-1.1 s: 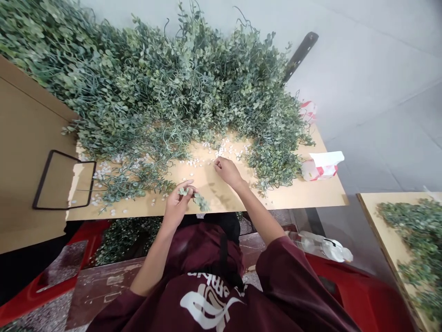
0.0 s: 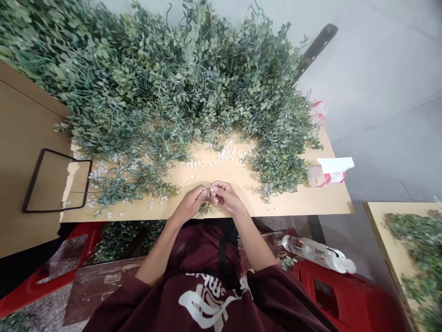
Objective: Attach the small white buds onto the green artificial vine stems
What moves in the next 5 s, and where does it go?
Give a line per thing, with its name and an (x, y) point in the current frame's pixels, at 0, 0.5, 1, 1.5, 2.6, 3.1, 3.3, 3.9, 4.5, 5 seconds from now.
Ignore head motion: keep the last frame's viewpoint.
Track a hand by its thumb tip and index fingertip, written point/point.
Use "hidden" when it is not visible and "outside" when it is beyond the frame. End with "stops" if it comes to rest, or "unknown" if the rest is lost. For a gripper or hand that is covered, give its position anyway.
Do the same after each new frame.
green artificial vine sprig: (205, 202) (205, 201) (205, 202) (205, 201) (205, 201) (201, 193) (201, 191) (208, 196) stops
small white bud: hidden hidden hidden hidden hidden hidden (218, 164) (217, 193) stops
left hand: (207, 192)/(211, 198) (207, 191)/(210, 197) (208, 191)/(210, 197) (208, 191)/(210, 198) (206, 190)/(207, 197) (198, 192)/(201, 186) (203, 196)/(204, 187) (211, 195)/(214, 195) (211, 195)/(212, 201) (212, 196)/(212, 202)
right hand: (213, 188)/(212, 189) (212, 187)/(211, 189) (211, 187)/(210, 189) (209, 186)/(210, 191) (209, 190)/(207, 190) (214, 162)/(213, 162) (215, 165)/(217, 168) (219, 194)/(218, 191) stops

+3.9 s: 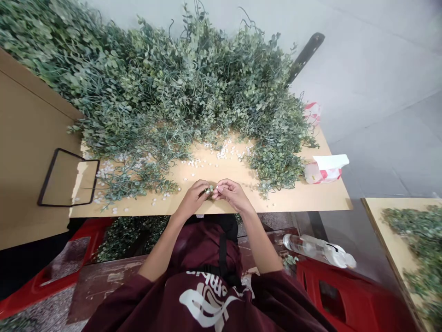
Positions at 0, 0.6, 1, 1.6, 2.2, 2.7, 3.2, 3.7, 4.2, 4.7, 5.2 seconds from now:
small white bud: hidden hidden hidden hidden hidden hidden hidden hidden (222, 172) (219, 187) (214, 186)
left hand: (211, 191)/(214, 191) (211, 190)/(212, 196) (212, 191)/(212, 198) (212, 191)/(214, 198) (212, 190)/(214, 198) (211, 189)/(212, 196) (209, 189)/(211, 194) (216, 199)/(212, 191) (215, 198)/(216, 192) (210, 191)/(211, 191) (210, 191)/(211, 191)
right hand: (219, 189)/(217, 187) (218, 186)/(217, 187) (217, 188)/(216, 189) (215, 187)/(215, 190) (213, 187)/(213, 190) (214, 188)/(212, 186) (212, 188)/(211, 185) (216, 169)/(214, 167) (221, 174)/(220, 174) (220, 188)/(220, 187) (216, 187)/(214, 187)

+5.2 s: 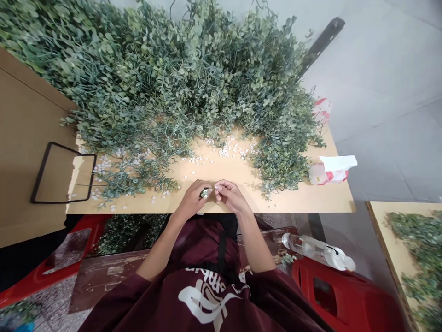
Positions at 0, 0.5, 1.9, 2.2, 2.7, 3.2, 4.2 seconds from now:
green artificial vine sprig: (204, 194) (204, 193) (204, 193) (203, 192) (205, 195) (210, 201) (270, 188)
left hand: (211, 191)/(213, 191) (211, 191)/(213, 191) (209, 190)/(214, 189) (209, 189)/(212, 189) (211, 193)/(214, 192) (218, 202)/(219, 199) (207, 191)/(209, 185)
right hand: (217, 187)/(216, 187) (215, 186)/(216, 188) (213, 186)/(214, 188) (213, 186)/(213, 185) (214, 191)/(214, 191) (222, 200)/(222, 201) (270, 201)/(269, 205)

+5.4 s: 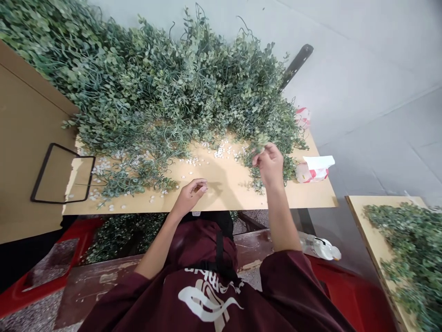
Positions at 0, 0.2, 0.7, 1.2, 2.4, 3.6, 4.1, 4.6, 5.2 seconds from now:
green artificial vine sprig: (260, 145) (219, 171) (206, 177) (197, 179) (198, 178) (201, 199) (205, 206) (192, 193) (188, 195)
left hand: (205, 188)/(207, 183) (208, 190)/(209, 182) (207, 188)/(205, 191) (200, 184)/(201, 188) (201, 186)/(197, 186) (210, 197)/(206, 204) (213, 201)/(211, 206) (204, 192)/(202, 203) (203, 188)/(204, 192)
right hand: (258, 148)/(258, 149) (221, 174)/(222, 172) (208, 188)/(210, 179) (208, 190)/(210, 192) (205, 195)/(206, 199) (211, 193)/(214, 204) (214, 196)/(214, 208) (207, 198)/(210, 211) (232, 173)/(226, 174)

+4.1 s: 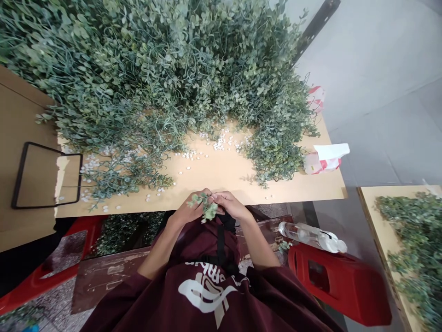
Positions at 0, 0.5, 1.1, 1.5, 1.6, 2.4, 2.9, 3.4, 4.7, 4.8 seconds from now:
green artificial vine sprig: (204, 205) (190, 192) (185, 195) (187, 187) (190, 188) (197, 180) (193, 185) (199, 180) (205, 181) (206, 181)
small white bud: hidden hidden hidden hidden hidden hidden hidden (224, 148) (215, 184) (214, 184)
left hand: (213, 200)/(211, 204) (202, 190)/(201, 201) (201, 187)/(203, 190) (204, 188)/(203, 193) (204, 190)/(202, 195) (194, 185)/(195, 181) (198, 180)/(202, 173) (208, 185)/(214, 181) (214, 189)/(212, 195) (213, 188)/(212, 196)
right hand: (213, 195)/(214, 207) (206, 198)/(209, 211) (233, 170)/(226, 170) (212, 191)/(208, 178) (197, 202)/(194, 191) (210, 185)/(209, 184) (210, 173)/(206, 169) (224, 149)/(223, 151) (216, 182)/(216, 186) (216, 182)/(215, 186)

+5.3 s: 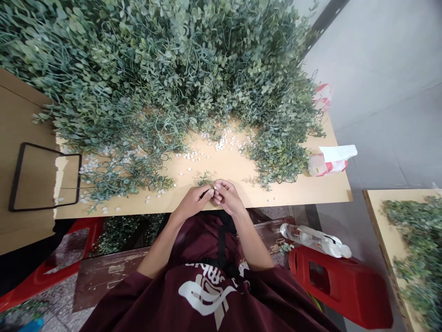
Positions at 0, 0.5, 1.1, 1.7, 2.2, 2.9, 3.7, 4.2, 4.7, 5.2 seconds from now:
small white bud: hidden hidden hidden (221, 146) (213, 173) (212, 184) (218, 185) (218, 188) stops
left hand: (214, 191)/(213, 198) (213, 190)/(213, 199) (212, 190)/(209, 198) (205, 187)/(206, 177) (206, 187)/(207, 176) (210, 189)/(212, 182) (209, 185)/(212, 186) (213, 189)/(214, 193) (211, 186)/(210, 192) (210, 185)/(209, 190)
right hand: (216, 184)/(216, 188) (214, 185)/(214, 189) (213, 186)/(213, 189) (226, 149)/(222, 150) (213, 175)/(212, 175) (212, 189)/(210, 191) (219, 186)/(217, 183) (220, 187)/(216, 189) stops

